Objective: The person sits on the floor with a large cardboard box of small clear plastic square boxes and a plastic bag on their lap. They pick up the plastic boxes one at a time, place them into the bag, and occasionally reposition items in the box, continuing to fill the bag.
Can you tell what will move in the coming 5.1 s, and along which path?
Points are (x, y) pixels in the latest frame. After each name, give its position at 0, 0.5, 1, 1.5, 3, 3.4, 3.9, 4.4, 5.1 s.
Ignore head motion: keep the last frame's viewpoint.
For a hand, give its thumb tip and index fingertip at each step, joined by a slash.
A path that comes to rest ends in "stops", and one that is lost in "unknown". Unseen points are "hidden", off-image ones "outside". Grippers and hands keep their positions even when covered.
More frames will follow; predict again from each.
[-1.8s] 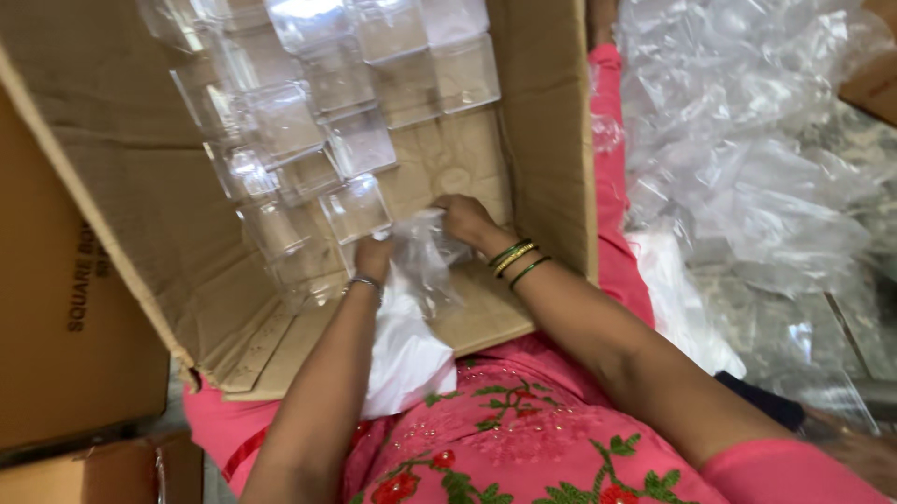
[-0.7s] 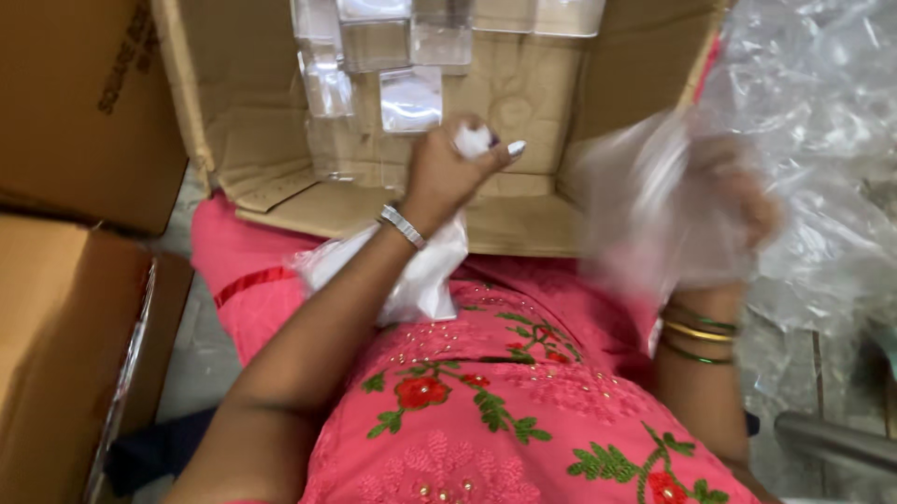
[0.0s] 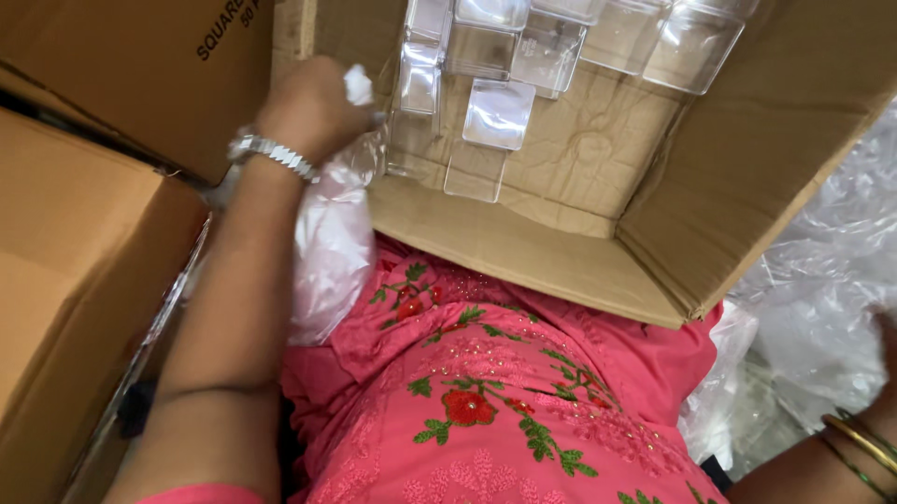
bundle of white plastic bags: (331, 245) (345, 238) (408, 228) (480, 226) (476, 262) (484, 229) (466, 279) (497, 294) (439, 274)
clear plastic bag: hidden hidden hidden hidden (569, 197) (558, 160) (540, 198) (669, 173) (671, 389)
clear plastic bag: hidden hidden hidden hidden hidden hidden hidden (473, 191) (496, 274)
clear plastic square box: (498, 115) (504, 123) (549, 174) hidden hidden hidden (539, 211) (664, 213) (697, 427)
left hand: (377, 122)/(347, 108) (458, 154)/(457, 143) (471, 101)/(467, 98) (540, 119)/(543, 84) (547, 151)/(546, 166) (531, 114)/(516, 112) (532, 180)/(509, 170) (612, 175)/(607, 167) (636, 242)/(622, 188)
right hand: (834, 325)/(852, 333) (502, 135)/(535, 127) (563, 192)/(587, 201) (553, 143)/(549, 130) (657, 149)/(632, 163) (605, 129)/(612, 128) (563, 161)/(559, 165) (709, 183)/(675, 155) (694, 355)/(663, 314)

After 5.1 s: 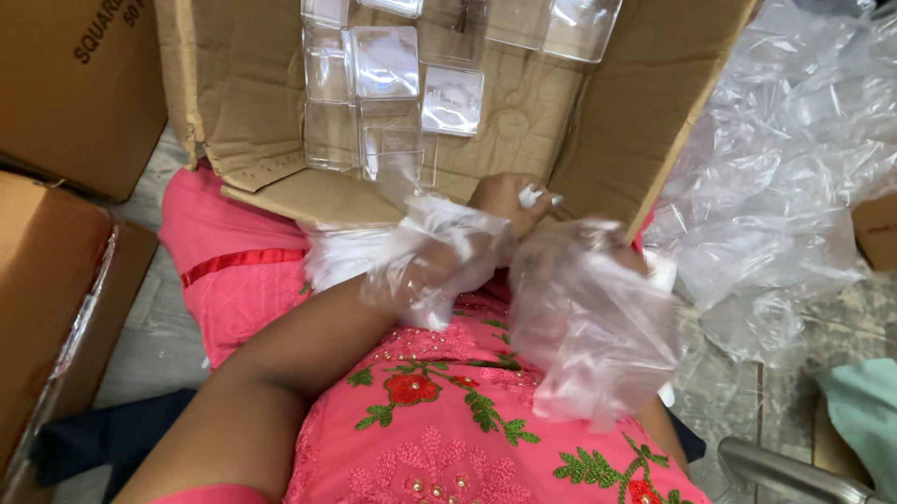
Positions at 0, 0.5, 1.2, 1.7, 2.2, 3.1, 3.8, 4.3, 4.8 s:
bundle of white plastic bags: (378, 259) (411, 261) (401, 226) (390, 288) (386, 258) (391, 244) (377, 262) (324, 261) (328, 248)
clear plastic bag: (591, 322) (758, 259) (749, 262) hidden hidden hidden hidden hidden hidden
clear plastic bag: (435, 252) (374, 149) (402, 256) (491, 215) (458, 170) (470, 137) (483, 249) (747, 242) (743, 231)
clear plastic square box: (589, 329) (737, 264) hidden hidden hidden hidden hidden hidden hidden
clear plastic square box: (453, 99) (453, 99) (453, 99) (453, 99) (453, 99) (472, 120) (500, 253) (749, 249) hidden
left hand: (553, 202)/(539, 157) (474, 149)/(478, 70) (452, 161)/(451, 100) (463, 176)/(466, 179) (436, 126)/(406, 95) (438, 79)/(439, 95) (469, 155)/(471, 157) (365, 132)/(362, 126) (334, 132)/(330, 83)
right hand: (607, 289)/(579, 259) (771, 287)/(769, 284) (527, 163)/(544, 146) (572, 121)/(560, 136) (485, 113)/(489, 96) (513, 103)/(505, 105) (515, 196)/(496, 186) (794, 260)/(798, 256) (794, 199)/(839, 198)

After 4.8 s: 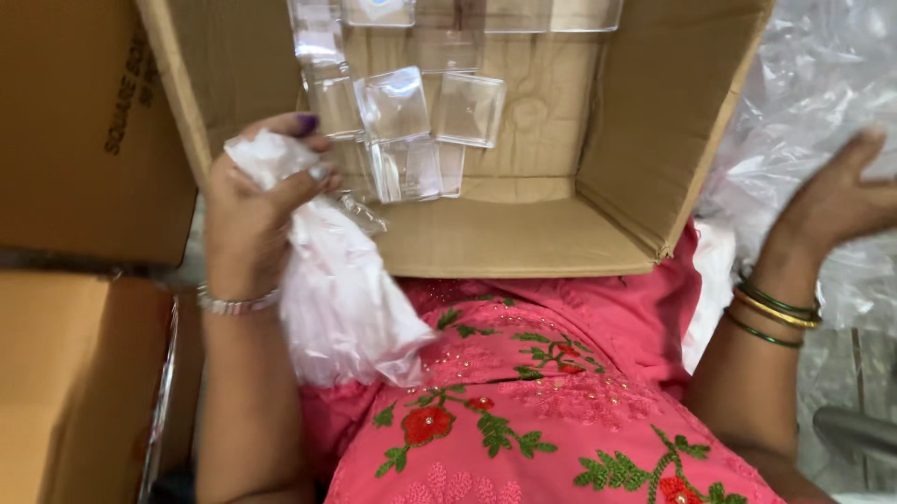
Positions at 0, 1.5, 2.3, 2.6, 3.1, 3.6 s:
bundle of white plastic bags: (336, 280) (438, 246) (456, 260) (493, 239) (495, 265) (493, 251)
clear plastic bag: hidden (490, 160) (579, 155) (541, 135) (551, 134) (544, 98)
clear plastic square box: (469, 109) (469, 109) hidden hidden (548, 169) (550, 144)
left hand: (319, 171)/(308, 124) (447, 123)/(434, 99) (516, 119)/(518, 119) (509, 102)/(499, 112) (506, 157)/(491, 159) (517, 114)/(504, 124)
right hand: (833, 130)/(888, 120) (507, 132)/(510, 130) (645, 30)/(635, 47) (575, 71)/(572, 69) (547, 139)/(538, 133) (571, 124)/(554, 114)

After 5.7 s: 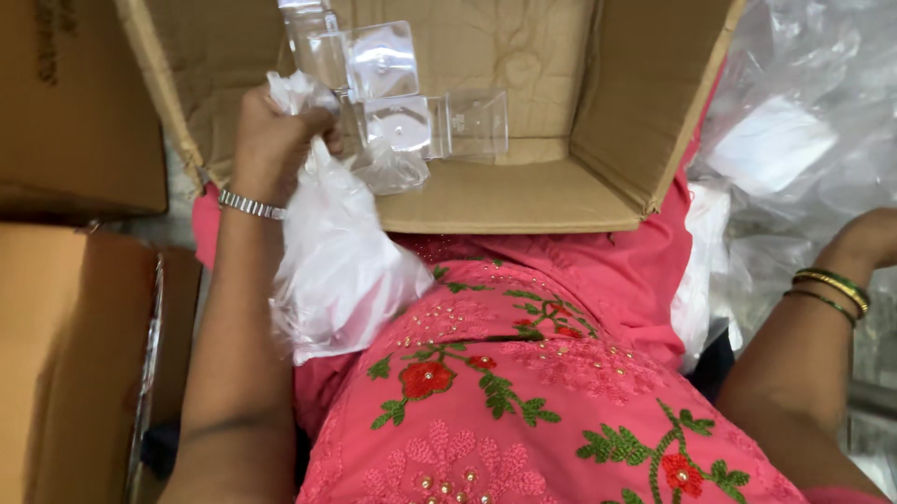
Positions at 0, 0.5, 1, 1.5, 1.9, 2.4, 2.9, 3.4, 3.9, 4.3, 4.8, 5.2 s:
bundle of white plastic bags: (336, 252) (462, 198) (434, 214) (445, 231) (413, 221) (427, 243) (419, 224) (419, 239) (409, 205) (267, 227) (364, 248) (377, 255)
clear plastic bag: hidden hidden (486, 124) (484, 133) (426, 100) (477, 97) (476, 52) (522, 127) (723, 53) (876, 84) hidden hidden
clear plastic square box: (474, 123) (474, 123) (474, 123) (474, 123) (474, 123) (474, 123) (473, 103) (509, 153) (733, 63) hidden hidden hidden
clear plastic square box: (398, 126) (398, 126) (398, 126) (398, 126) (398, 126) (398, 126) (398, 126) (398, 126) (398, 126) (398, 126) (398, 126) (422, 135)
left hand: (332, 106)/(331, 105) (454, 43)/(474, 38) (444, 89)/(423, 61) (437, 71)/(435, 72) (404, 51)/(417, 65) (446, 120)/(433, 117) (428, 50)/(431, 51) (452, 77)/(450, 90) (419, 87)/(403, 49) (254, 95)/(288, 70) (342, 95)/(339, 95) (368, 122)/(370, 116)

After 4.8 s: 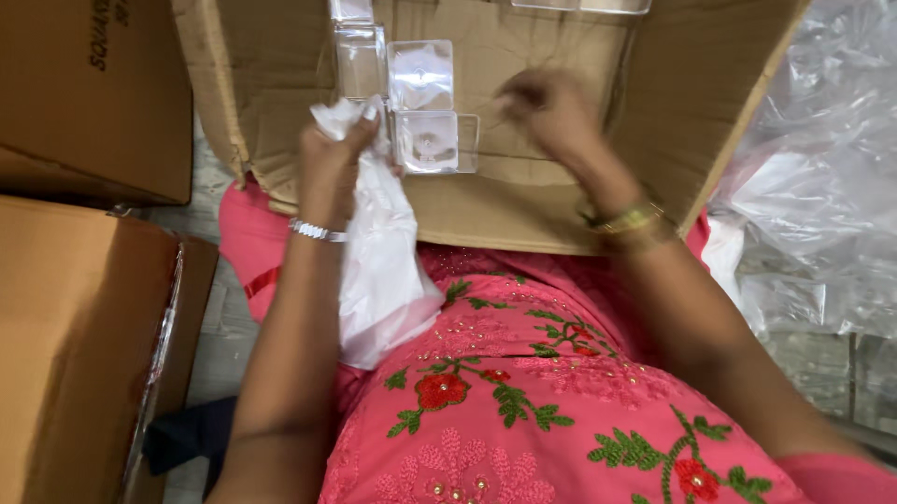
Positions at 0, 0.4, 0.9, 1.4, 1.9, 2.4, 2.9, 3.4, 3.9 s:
bundle of white plastic bags: (378, 259) (390, 266) (382, 269) (383, 279) (390, 276) (374, 272) (366, 280) (369, 278) (368, 271)
clear plastic square box: (428, 141) (437, 156) (492, 116) (420, 130) (415, 128) (378, 112) (389, 121) (396, 133) (394, 119)
left hand: (374, 118)/(370, 117) (394, 143)/(395, 137) (391, 144)/(385, 135) (425, 152)/(380, 118) (408, 146)/(396, 132) (367, 120)/(372, 120) (364, 129)/(385, 106) stops
right hand: (519, 106)/(521, 89) (449, 148)/(464, 119) (510, 103)/(508, 90) (452, 103)/(432, 97) (458, 177)/(464, 130) (478, 122)/(484, 106) (416, 187)/(433, 164) (423, 156)/(459, 76) (425, 161)/(470, 78)

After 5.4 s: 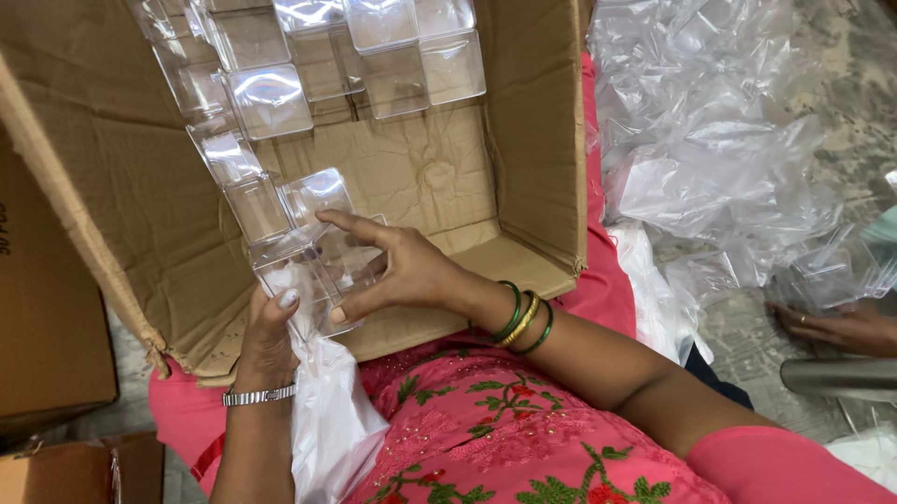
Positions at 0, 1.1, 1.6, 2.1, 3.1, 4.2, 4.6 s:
bundle of white plastic bags: (331, 413) (359, 311) (376, 321) (358, 347) (423, 331) (432, 355) (427, 356)
clear plastic bag: hidden (200, 280) (244, 287) (390, 241) (414, 163) (509, 195) (594, 293)
clear plastic square box: (315, 273) hidden hidden hidden (446, 232) (512, 210) (601, 305)
left hand: (291, 293)/(309, 246) (311, 178)/(324, 168) (368, 202)/(353, 199) (339, 213)/(324, 202) (401, 196)/(394, 203) (440, 199)/(448, 201) (490, 226)/(481, 225)
right hand: (345, 318)/(320, 213) (371, 196)/(372, 200) (390, 206)/(390, 198) (439, 176)/(432, 192) (462, 171)/(462, 156) (520, 192)/(483, 196) (620, 248)/(580, 243)

